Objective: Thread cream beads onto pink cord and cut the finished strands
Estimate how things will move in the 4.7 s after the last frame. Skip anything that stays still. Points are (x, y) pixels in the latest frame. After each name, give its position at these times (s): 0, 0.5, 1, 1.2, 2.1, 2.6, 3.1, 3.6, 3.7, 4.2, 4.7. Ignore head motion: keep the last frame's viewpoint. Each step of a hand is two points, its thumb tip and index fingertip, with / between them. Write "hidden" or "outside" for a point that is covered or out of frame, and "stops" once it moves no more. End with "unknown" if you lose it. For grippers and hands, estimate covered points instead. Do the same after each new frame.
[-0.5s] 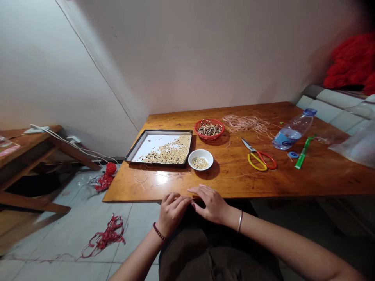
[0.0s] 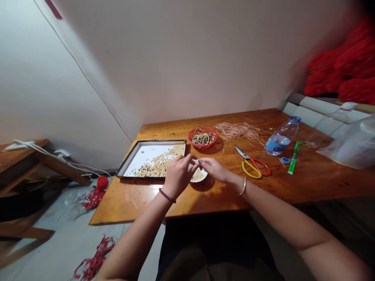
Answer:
left hand: (198, 165)/(196, 161) (202, 161)/(200, 162) (204, 154)/(200, 156) (203, 152)/(200, 156) (200, 170)/(198, 170) (199, 164)/(199, 163) (200, 158)/(198, 157) stops
right hand: (198, 161)/(199, 169) (208, 145)/(206, 151) (203, 155)/(202, 158) (202, 157)/(201, 158) (204, 155)/(206, 158) (207, 157)/(212, 160) (207, 161)/(212, 163) stops

